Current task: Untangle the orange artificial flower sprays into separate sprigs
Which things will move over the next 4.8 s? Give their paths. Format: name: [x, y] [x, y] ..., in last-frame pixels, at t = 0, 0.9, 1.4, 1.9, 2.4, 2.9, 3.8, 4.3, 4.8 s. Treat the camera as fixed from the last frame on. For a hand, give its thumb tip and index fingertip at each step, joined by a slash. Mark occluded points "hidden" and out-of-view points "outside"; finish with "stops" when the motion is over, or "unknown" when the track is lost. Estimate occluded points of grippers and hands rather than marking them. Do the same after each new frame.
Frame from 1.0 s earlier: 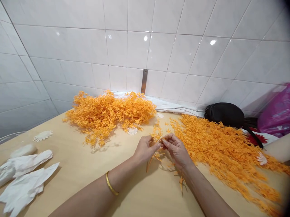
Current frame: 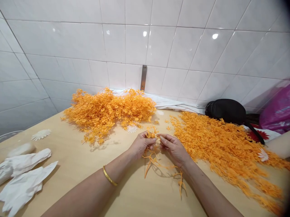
sparse orange flower spray: [159, 160] [164, 163] [154, 153] [154, 156] [153, 154] [155, 153] [154, 156] [153, 157] [152, 151]
left hand: [157, 139]/[156, 138] [155, 135]/[153, 137] [157, 137]/[153, 139] [161, 141]/[155, 144] [158, 140]/[154, 143] [160, 146]/[154, 148] [159, 149]/[155, 150] [161, 137]/[157, 146] [161, 146]/[160, 146]
right hand: [161, 138]/[158, 137] [162, 139]/[163, 144] [168, 133]/[170, 135] [164, 135]/[167, 142] [187, 133]/[187, 135] [166, 136]/[166, 138] [170, 135]/[168, 136] [160, 143]/[157, 139] [164, 137]/[169, 143]

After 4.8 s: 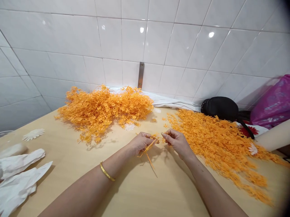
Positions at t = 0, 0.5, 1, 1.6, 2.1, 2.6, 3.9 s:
sparse orange flower spray: [150, 148] [153, 152] [155, 154] [156, 153] [153, 154] [155, 156] [142, 125]
left hand: [159, 143]/[158, 144] [158, 142]/[153, 144] [160, 143]/[152, 144] [156, 146]/[153, 145] [157, 147]/[156, 144] [158, 144]/[154, 146] [147, 117]/[147, 121]
right hand: [162, 134]/[166, 140] [186, 125]/[187, 125] [160, 133]/[162, 141] [169, 130]/[167, 127] [158, 137]/[158, 141] [155, 139]/[155, 138] [154, 148]/[152, 150]

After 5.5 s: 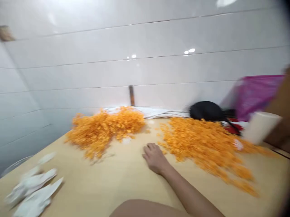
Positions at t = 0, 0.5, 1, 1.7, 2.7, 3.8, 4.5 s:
tangled bunch of orange flower sprays: [105, 127] [105, 127] [105, 127] [105, 126] [109, 127] [112, 127] [111, 130]
right hand: [143, 155]/[143, 153] [145, 152]/[144, 146] unknown

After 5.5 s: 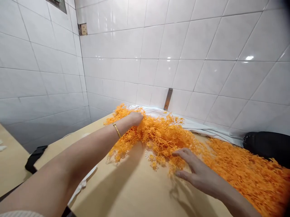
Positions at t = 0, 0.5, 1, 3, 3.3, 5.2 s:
branching orange flower spray: hidden hidden hidden hidden outside [178, 201]
tangled bunch of orange flower sprays: [149, 133] [148, 132] [144, 128] [138, 129] [144, 135] [137, 134]
left hand: [137, 124]/[139, 122] [158, 135]/[166, 124] [150, 118]/[150, 117] [149, 126]/[152, 125] [160, 123]/[157, 126] unknown
right hand: [177, 169]/[172, 157] [152, 145]/[151, 142] [158, 146]/[156, 146] unknown

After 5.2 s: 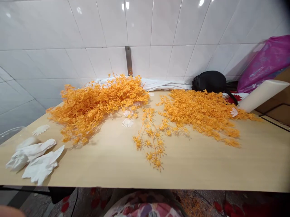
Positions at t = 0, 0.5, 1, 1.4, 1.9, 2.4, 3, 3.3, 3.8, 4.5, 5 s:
branching orange flower spray: [153, 139] [153, 139] [153, 139] [153, 145] [150, 146] [147, 150] [153, 151] [154, 148] [150, 146] [151, 149] [150, 150]

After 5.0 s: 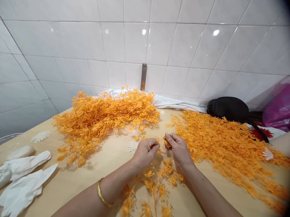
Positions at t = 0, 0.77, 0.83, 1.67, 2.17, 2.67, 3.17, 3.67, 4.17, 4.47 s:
branching orange flower spray: [153, 182] [158, 180] [158, 180] [164, 184] [162, 185] [165, 185] [163, 184] [166, 187] [164, 183] [163, 185]
left hand: [159, 146]/[159, 152] [160, 143]/[162, 147] [161, 143]/[162, 148] [162, 144]/[163, 151] [162, 150]/[166, 155] [165, 147]/[163, 154] [157, 140]/[156, 141] [161, 143]/[160, 143] [155, 138]/[156, 137] [163, 145]/[162, 142]

